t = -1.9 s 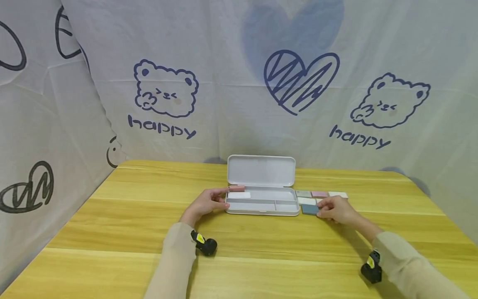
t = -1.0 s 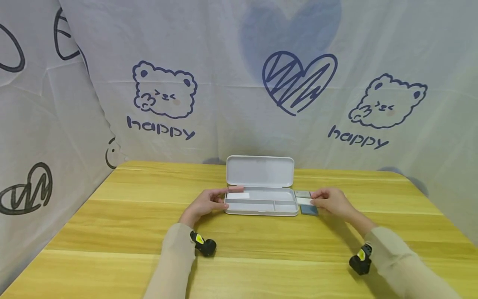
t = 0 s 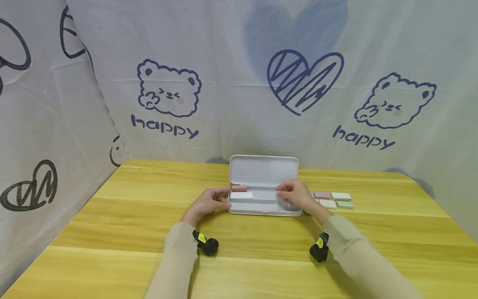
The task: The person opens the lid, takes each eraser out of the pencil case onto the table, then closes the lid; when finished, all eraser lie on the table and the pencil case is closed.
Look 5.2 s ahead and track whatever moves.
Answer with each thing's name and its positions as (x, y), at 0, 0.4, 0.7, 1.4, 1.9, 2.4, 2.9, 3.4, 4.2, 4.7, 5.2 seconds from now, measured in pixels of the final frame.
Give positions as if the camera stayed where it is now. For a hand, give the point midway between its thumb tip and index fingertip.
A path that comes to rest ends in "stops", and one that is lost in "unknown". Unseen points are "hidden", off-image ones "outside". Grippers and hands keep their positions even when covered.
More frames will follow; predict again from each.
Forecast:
salmon pink eraser: (239, 189) (239, 189) (239, 189) (239, 189) (240, 189) (241, 189) (245, 188) (253, 189) (269, 195) (286, 200) (306, 204)
right hand: (273, 190) (257, 187) (249, 184) (243, 185) (243, 188) (244, 186) (246, 184) (254, 182) (272, 189) (288, 195) (307, 199)

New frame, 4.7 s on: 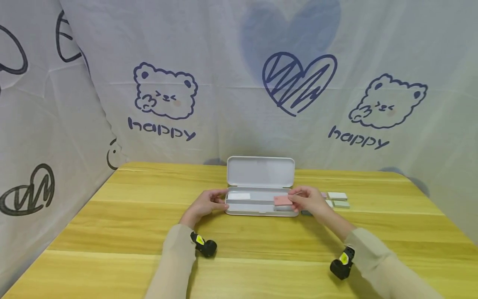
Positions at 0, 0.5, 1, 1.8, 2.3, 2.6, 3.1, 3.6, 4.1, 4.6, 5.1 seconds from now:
salmon pink eraser: (283, 200) (302, 204) (320, 208) (331, 210) stops
right hand: (284, 195) (303, 199) (320, 202) (329, 204) (326, 208) (326, 209) (327, 208) (328, 206) (315, 204) (299, 199) (284, 194)

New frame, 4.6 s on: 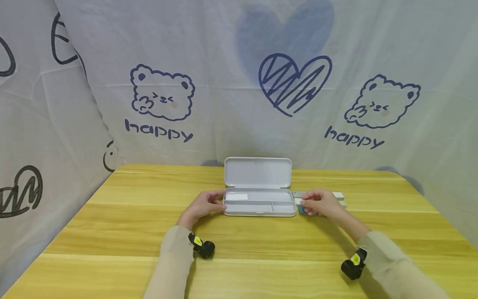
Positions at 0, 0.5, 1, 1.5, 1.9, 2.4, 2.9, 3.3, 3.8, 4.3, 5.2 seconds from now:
long white eraser: (237, 197) (237, 197) (237, 197) (237, 197) (237, 197) (237, 197) (236, 197) (236, 196) (236, 196) (239, 194) (255, 195)
right hand: (297, 199) (281, 194) (264, 190) (252, 189) (245, 192) (242, 193) (243, 195) (243, 193) (242, 192) (244, 188) (262, 189)

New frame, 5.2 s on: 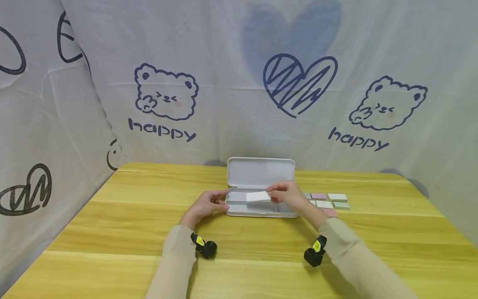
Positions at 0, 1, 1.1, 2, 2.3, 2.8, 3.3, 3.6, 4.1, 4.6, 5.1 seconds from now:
long white eraser: (258, 196) (294, 211) (298, 211) (331, 211) (341, 210) (353, 211) (355, 215) stops
right hand: (265, 190) (299, 205) (302, 205) (333, 205) (342, 204) (354, 204) (352, 208) (353, 211) (353, 211) (352, 201) (334, 191)

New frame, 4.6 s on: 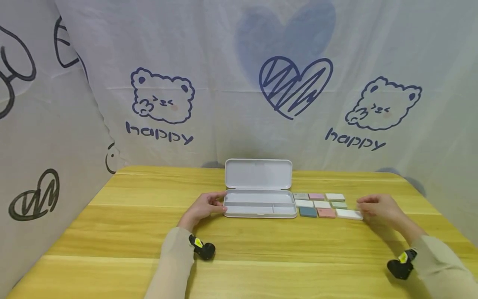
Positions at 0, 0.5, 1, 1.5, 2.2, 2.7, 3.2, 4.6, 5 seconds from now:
white pencil case with hinged lid: (259, 191) (259, 191) (259, 191) (259, 191) (259, 191) (259, 192) (259, 192) (260, 199) (260, 203)
right hand: (349, 201) (331, 191) (312, 183) (293, 175) (272, 165) (268, 161) (265, 163) (267, 182) (265, 195)

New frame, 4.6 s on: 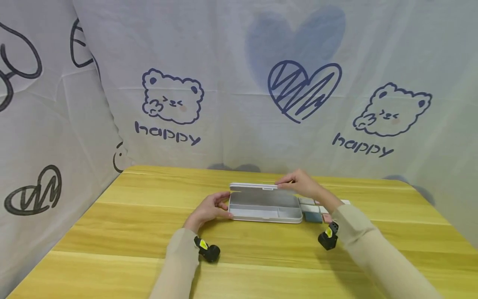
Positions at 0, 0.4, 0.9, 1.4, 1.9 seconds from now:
right hand: (273, 184) (270, 197) (266, 206) stops

